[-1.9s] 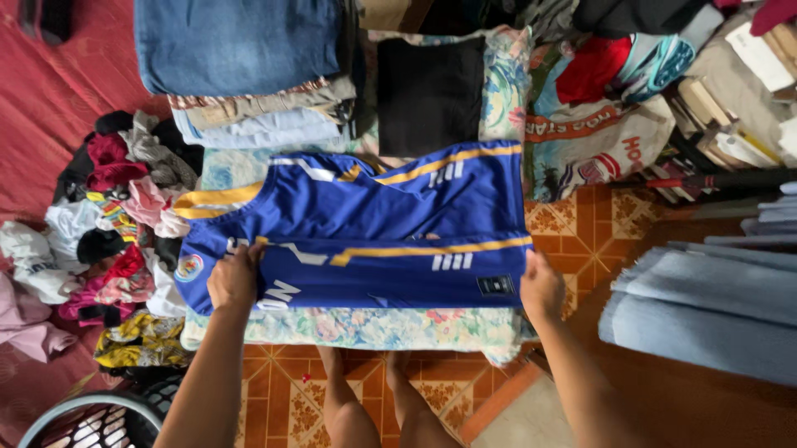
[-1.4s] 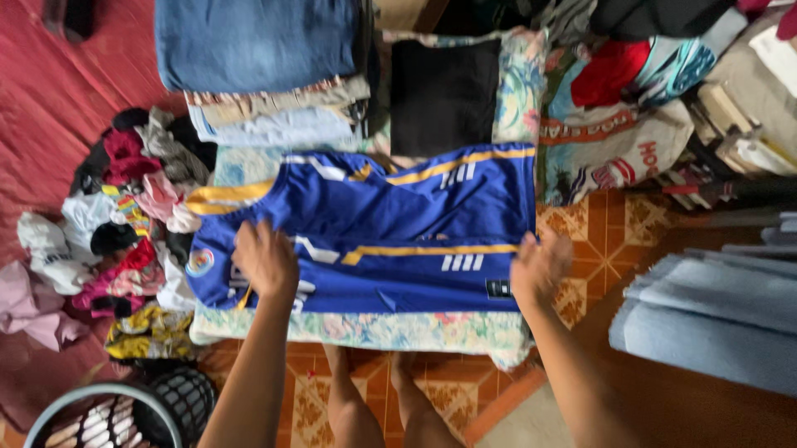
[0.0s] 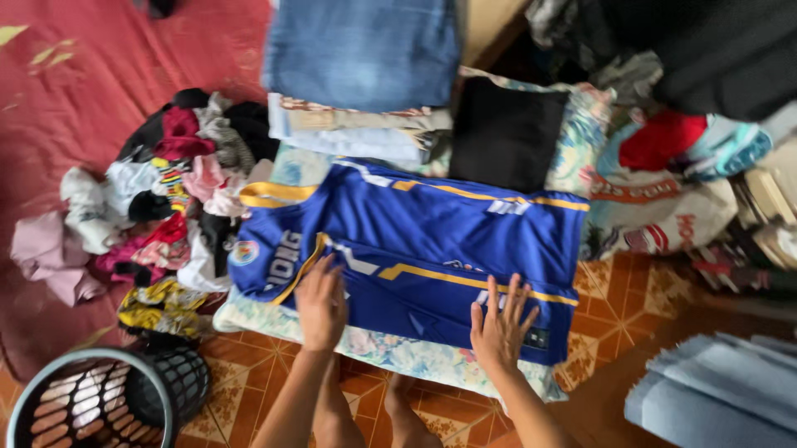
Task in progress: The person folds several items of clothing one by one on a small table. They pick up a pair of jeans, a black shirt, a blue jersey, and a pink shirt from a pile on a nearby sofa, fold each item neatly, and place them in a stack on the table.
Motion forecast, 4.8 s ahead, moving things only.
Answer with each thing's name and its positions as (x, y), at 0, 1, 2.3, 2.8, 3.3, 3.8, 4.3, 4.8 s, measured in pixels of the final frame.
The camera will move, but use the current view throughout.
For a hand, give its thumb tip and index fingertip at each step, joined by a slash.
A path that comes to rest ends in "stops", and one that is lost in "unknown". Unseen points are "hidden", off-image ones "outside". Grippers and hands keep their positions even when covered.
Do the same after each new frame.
blue basketball jersey with yellow trim: (408, 259) (384, 245) (387, 243) (385, 247) (392, 246) stops
left hand: (338, 279)/(336, 264) (235, 248)/(238, 226) (223, 233)/(224, 246) (235, 241)/(224, 242) (213, 255)/(225, 251) (239, 255)/(241, 249) (230, 264)/(231, 248) (223, 265)/(233, 253)
right hand: (473, 301)/(492, 273) (300, 279)/(313, 268) (306, 242)/(315, 225) (268, 268)/(284, 226) (343, 244)/(360, 233) (333, 260)/(344, 256) (344, 234)/(348, 238) (347, 227)/(358, 234)

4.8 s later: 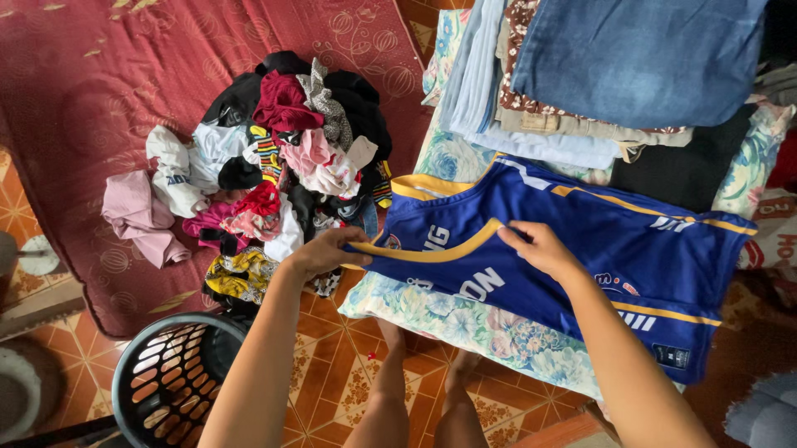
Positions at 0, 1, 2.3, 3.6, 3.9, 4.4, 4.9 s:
blue basketball jersey with yellow trim: (557, 259) (545, 259) (544, 260) (558, 275) (553, 274) (554, 294) (552, 303)
left hand: (367, 264)/(370, 250) (483, 251)/(454, 236) (441, 259)/(426, 259) (510, 234)/(504, 232) (519, 197)/(555, 170) (487, 251)/(496, 235) (472, 298)/(473, 289)
right hand: (497, 234)/(500, 241) (637, 317)/(654, 303) (687, 346)/(701, 355) (664, 283)/(690, 259) (675, 236)/(693, 200) (680, 317)/(684, 287) (676, 362)/(683, 340)

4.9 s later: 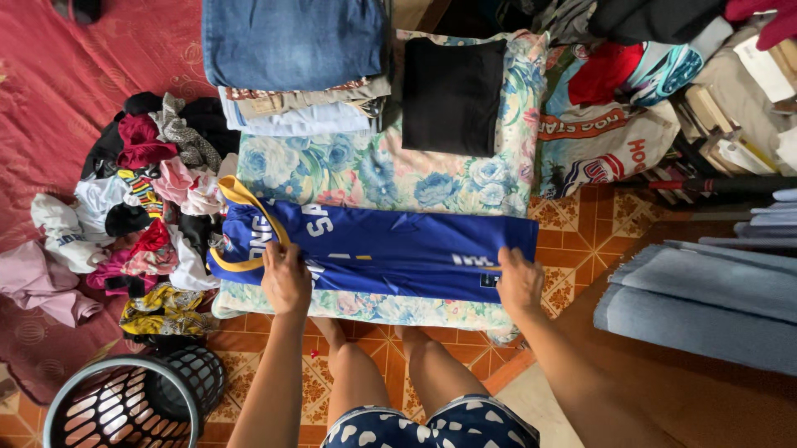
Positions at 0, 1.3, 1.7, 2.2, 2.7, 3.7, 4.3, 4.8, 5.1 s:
blue basketball jersey with yellow trim: (380, 251) (375, 255) (369, 256) (373, 253) (361, 254) (364, 251) (364, 254) (358, 252) (405, 259)
left hand: (301, 264)/(298, 256) (367, 236)/(364, 209) (257, 211)/(245, 197) (254, 179)/(249, 188) (223, 229)/(237, 234) (241, 217)/(265, 226) (225, 226)/(257, 227) (214, 212)/(240, 208) (360, 238)/(346, 230)
right hand: (507, 275)/(504, 254) (456, 259)/(465, 232) (381, 258)/(387, 238) (290, 252)/(291, 237) (288, 264)/(280, 255) (272, 255)/(278, 224) (295, 257)/(304, 227) (344, 259)/(346, 260) (405, 221)/(387, 250)

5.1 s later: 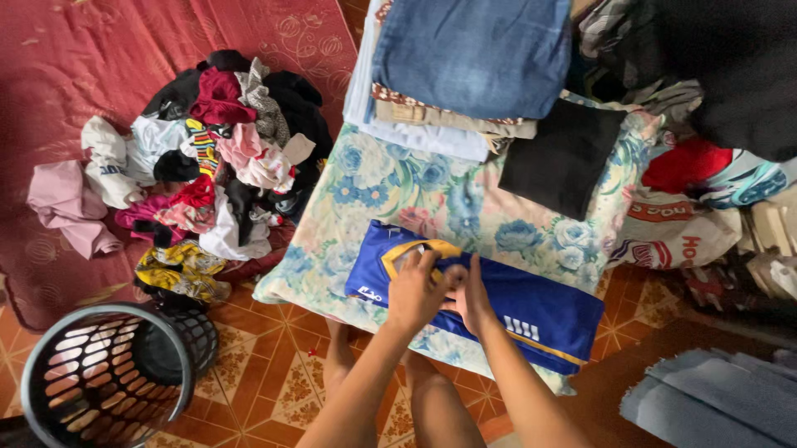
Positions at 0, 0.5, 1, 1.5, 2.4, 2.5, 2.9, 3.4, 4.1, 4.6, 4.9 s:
left hand: (452, 268)/(435, 254) (405, 262)/(394, 232) (389, 231)/(389, 224) (369, 228)/(365, 216) (353, 292)/(355, 277) (347, 293)/(349, 276) (347, 291)/(346, 282) (398, 266)/(389, 240) (405, 263)/(397, 232) (389, 232)/(368, 235) (384, 244)/(377, 242)
right hand: (476, 255)/(449, 278) (447, 268)/(454, 268) (423, 248)/(433, 235) (418, 265)/(424, 232) (451, 255)/(451, 234) (451, 249)/(452, 228) (431, 278)/(419, 263) (398, 280)/(414, 245) (438, 277)/(461, 249) (441, 286)/(459, 258) (410, 286)/(425, 256)

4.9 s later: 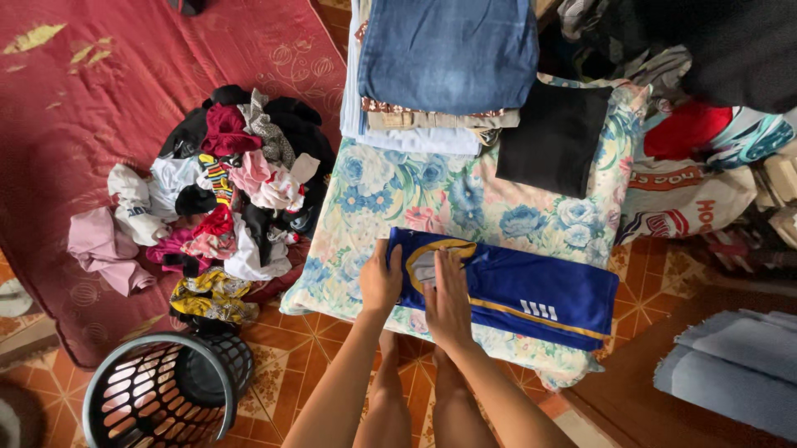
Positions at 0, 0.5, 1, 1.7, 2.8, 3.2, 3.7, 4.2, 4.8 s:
blue basketball jersey with yellow trim: (501, 286) (461, 275) (463, 279) (481, 279) (505, 283) (505, 283) (531, 298) (553, 303) (517, 277)
left hand: (398, 246)/(392, 245) (345, 229)/(337, 224) (379, 243)/(366, 236) (542, 287)/(530, 267) (496, 269)/(498, 241) (451, 258)/(425, 253) (517, 294)/(505, 281) (493, 263)/(487, 256) (477, 262)/(456, 250)
right hand: (429, 283)/(440, 252) (368, 279)/(380, 247) (429, 274)/(423, 271) (553, 274)/(526, 280) (516, 286)/(533, 253) (512, 285)/(531, 253) (501, 273)/(511, 268) (575, 288)/(562, 286) (553, 281)/(574, 261)

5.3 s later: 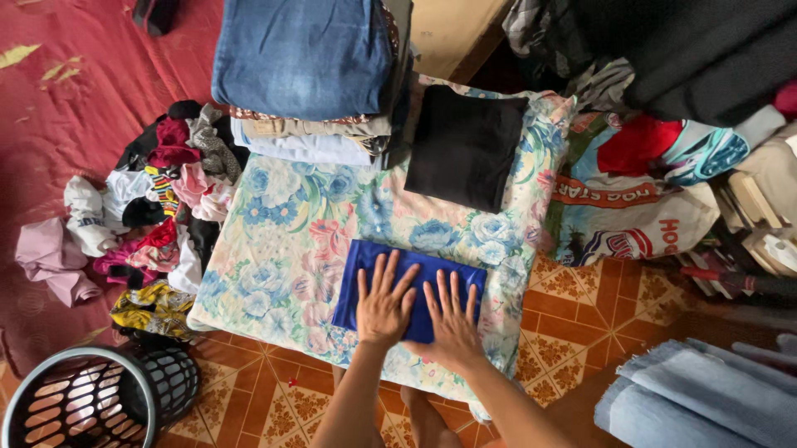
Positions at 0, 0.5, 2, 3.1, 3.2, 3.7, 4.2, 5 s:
blue basketball jersey with yellow trim: (410, 294) (409, 295) (479, 117) (466, 149) (466, 149) (466, 149) (466, 149) hidden
left hand: (413, 290)/(414, 264) (370, 306)/(347, 337) (451, 76)/(446, 86) (387, 216)/(390, 226) (381, 228)/(384, 240) (289, 245)/(302, 261) (163, 233)/(184, 253) (209, 219)/(206, 220)
right hand: (403, 349)/(431, 286) (414, 282)/(429, 249) (521, 113)/(510, 124) (475, 231)/(475, 239) (462, 236)/(462, 244) (368, 241)/(368, 247) (223, 224)/(229, 233) (199, 193)/(206, 210)

